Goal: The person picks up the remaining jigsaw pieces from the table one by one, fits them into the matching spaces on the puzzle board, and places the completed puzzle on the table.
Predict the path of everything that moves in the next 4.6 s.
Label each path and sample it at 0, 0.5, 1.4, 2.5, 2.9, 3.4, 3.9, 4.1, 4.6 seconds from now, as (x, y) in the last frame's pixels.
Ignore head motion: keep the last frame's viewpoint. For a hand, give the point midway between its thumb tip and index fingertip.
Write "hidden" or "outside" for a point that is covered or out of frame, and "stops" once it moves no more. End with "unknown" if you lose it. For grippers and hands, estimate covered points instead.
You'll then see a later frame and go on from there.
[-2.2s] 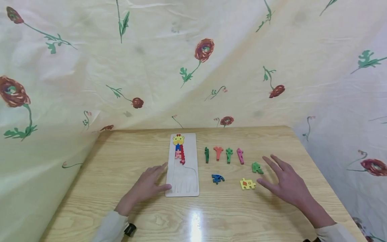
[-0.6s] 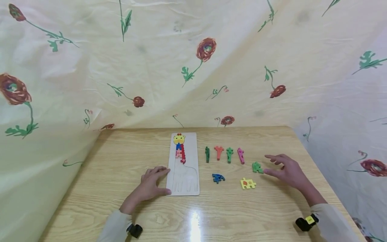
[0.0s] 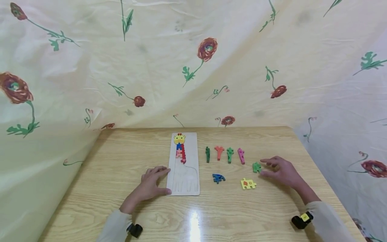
light green squarish jigsaw piece: (257, 167) (258, 168) (258, 167) (240, 155) (227, 151) (210, 150) (197, 152) (192, 153) (183, 157)
right hand: (267, 167) (265, 169) (266, 168) (247, 157) (234, 153) (217, 152) (204, 153) (199, 155) (190, 158)

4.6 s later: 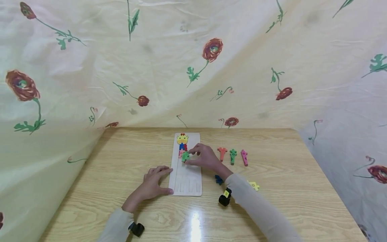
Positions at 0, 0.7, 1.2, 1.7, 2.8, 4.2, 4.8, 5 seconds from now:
right hand: (192, 159) (188, 160) (188, 161) (188, 161) (192, 160) (252, 171) (260, 181) (260, 184)

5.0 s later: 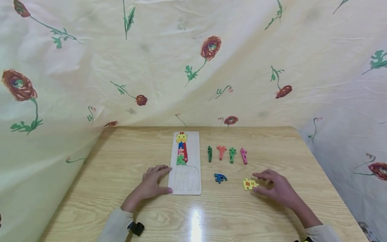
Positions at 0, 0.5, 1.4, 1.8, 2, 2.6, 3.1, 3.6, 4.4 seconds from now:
yellow jigsaw piece with orange spot: (250, 184) (251, 184) (251, 184) (252, 184) (251, 183) (245, 174) (236, 166) (223, 160) (200, 160)
right hand: (259, 183) (259, 185) (257, 186) (257, 186) (257, 185) (251, 177) (242, 169) (230, 163) (206, 162)

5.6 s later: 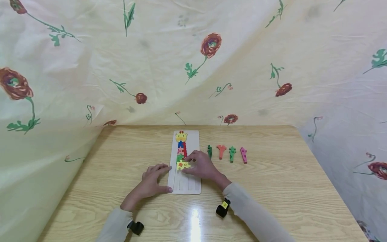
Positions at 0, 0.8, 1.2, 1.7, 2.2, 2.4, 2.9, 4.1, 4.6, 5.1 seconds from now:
right hand: (189, 166) (188, 167) (187, 167) (187, 168) (192, 165) (200, 163) (221, 162) (228, 176) stops

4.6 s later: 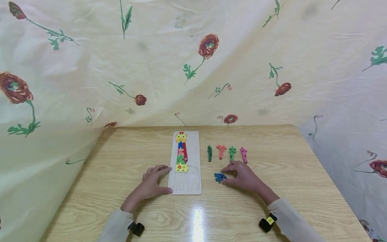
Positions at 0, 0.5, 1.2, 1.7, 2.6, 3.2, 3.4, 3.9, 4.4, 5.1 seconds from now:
blue curved jigsaw piece: (220, 177) (220, 177) (220, 176) (217, 171) (204, 166) (195, 165) (193, 166) stops
right hand: (227, 178) (227, 178) (227, 178) (225, 173) (212, 168) (203, 167) (201, 168) stops

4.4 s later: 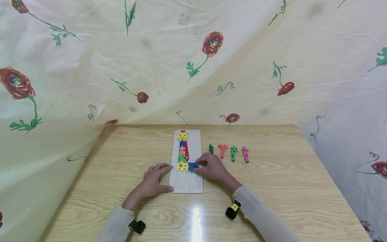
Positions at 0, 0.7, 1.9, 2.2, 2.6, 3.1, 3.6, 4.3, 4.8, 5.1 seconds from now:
right hand: (201, 168) (201, 168) (200, 169) (202, 168) (209, 165) (228, 160) (248, 152) (253, 153) stops

